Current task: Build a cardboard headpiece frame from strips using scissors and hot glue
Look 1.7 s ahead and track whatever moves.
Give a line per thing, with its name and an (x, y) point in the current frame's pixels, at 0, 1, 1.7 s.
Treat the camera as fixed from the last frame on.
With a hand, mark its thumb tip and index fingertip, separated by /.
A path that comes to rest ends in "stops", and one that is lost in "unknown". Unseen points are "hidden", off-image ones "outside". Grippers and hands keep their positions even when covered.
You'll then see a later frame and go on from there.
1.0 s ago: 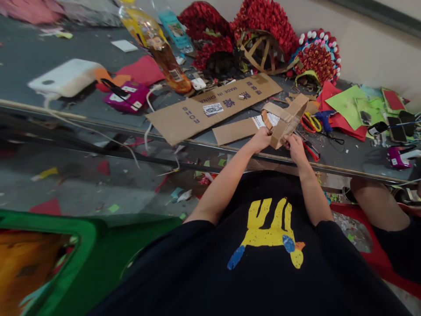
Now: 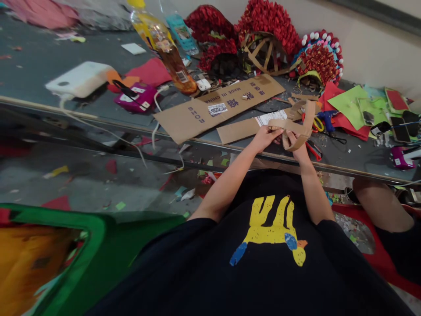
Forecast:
cardboard strip headpiece frame: (295, 125) (304, 121) (312, 126)
right hand: (285, 129)/(286, 133) (291, 125)/(292, 135) (294, 123)/(292, 133)

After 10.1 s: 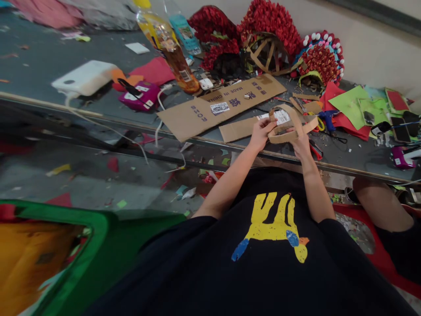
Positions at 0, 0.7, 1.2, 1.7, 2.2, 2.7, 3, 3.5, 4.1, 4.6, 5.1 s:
cardboard strip headpiece frame: (289, 126) (296, 121) (298, 121) (293, 115) (290, 114) (286, 114) (284, 113) (286, 113) (268, 111) (275, 115) (275, 114)
yellow-handled scissors: (314, 123) (314, 123) (314, 123) (314, 123) (314, 123) (314, 123) (314, 123) (314, 123) (311, 112) (309, 106) hidden
left hand: (278, 122)/(276, 122) (282, 123)/(277, 124) (281, 126)/(277, 123) (284, 133)/(283, 132) (286, 136)/(285, 133) (288, 138)/(286, 136) (287, 138)/(286, 136) (287, 139)/(286, 136) (283, 132)/(280, 131) (283, 131)/(278, 134) (283, 132)/(278, 135)
right hand: (282, 135)/(286, 131) (283, 135)/(288, 130) (296, 127)/(296, 124) (308, 132)/(320, 124) (298, 127)/(307, 116) (294, 128)/(301, 111) (292, 133)/(297, 119) (291, 131)/(296, 118) (301, 122)/(299, 118) (313, 110)/(310, 109) unknown

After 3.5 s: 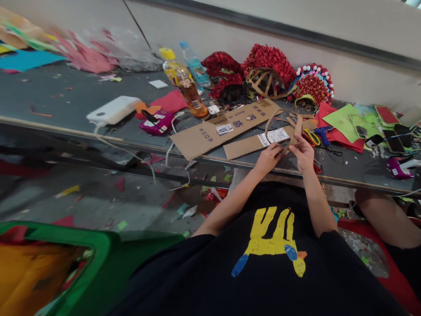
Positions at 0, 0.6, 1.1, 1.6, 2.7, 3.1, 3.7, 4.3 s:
cardboard strip headpiece frame: (283, 131) (267, 130) (273, 133) (273, 132) (282, 141) (281, 141) (284, 129) (286, 133)
yellow-handled scissors: (312, 138) (307, 129) (304, 123) hidden (308, 120) stops
left hand: (285, 154)/(285, 152) (282, 148)/(279, 147) (282, 147)/(277, 150) (281, 147)/(277, 151) (274, 129)/(274, 139) (283, 129)/(281, 134) (281, 120)/(280, 127) (280, 116)/(277, 122)
right hand: (288, 147)/(292, 135) (297, 138)/(296, 135) (309, 126)/(306, 125) unknown

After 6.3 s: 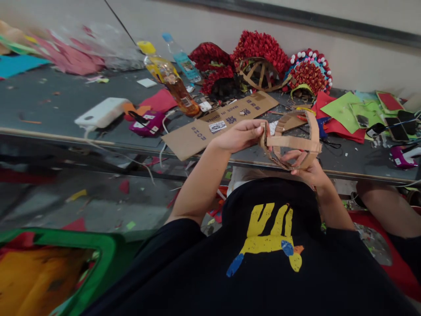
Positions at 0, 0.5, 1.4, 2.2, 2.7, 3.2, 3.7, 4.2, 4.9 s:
cardboard strip headpiece frame: (291, 140) (291, 134) (273, 120) (281, 125) (283, 124) (284, 124) (288, 125) (288, 129) (285, 127)
left hand: (274, 129)/(266, 136) (267, 119)/(266, 120) (260, 103)/(263, 100) (281, 100)/(279, 105) (286, 100)/(282, 103) (284, 100)/(282, 103) (284, 106)/(284, 103) (286, 106)/(284, 110) (291, 126)/(287, 118)
right hand: (289, 176)/(292, 170) (291, 165)/(295, 159) (295, 117)/(291, 120) (283, 145)/(287, 138) (283, 145)/(288, 138) (286, 144)/(292, 139) (296, 143)/(300, 136) (294, 147)/(298, 144) (290, 151)/(297, 140)

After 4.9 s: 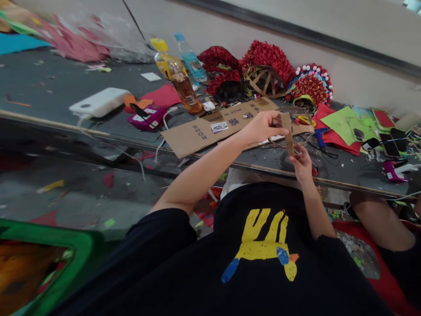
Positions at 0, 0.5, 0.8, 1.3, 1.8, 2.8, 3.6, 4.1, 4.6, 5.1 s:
cardboard strip headpiece frame: (287, 134) (274, 141) (271, 139) (272, 142) (280, 121) (279, 116) stops
blue hot glue gun: (320, 135) (319, 133) (321, 129) (331, 125) (304, 154) (292, 152) stops
left hand: (293, 135)/(289, 127) (277, 139)/(276, 134) (261, 126)/(260, 126) (266, 146)/(263, 137) (265, 130)/(265, 124) (264, 133)/(267, 127) stops
right hand: (289, 158)/(296, 148) (315, 141)/(323, 136) (320, 133)/(324, 133) (323, 132)/(323, 131) (296, 161)/(299, 156) (290, 161)/(292, 157) stops

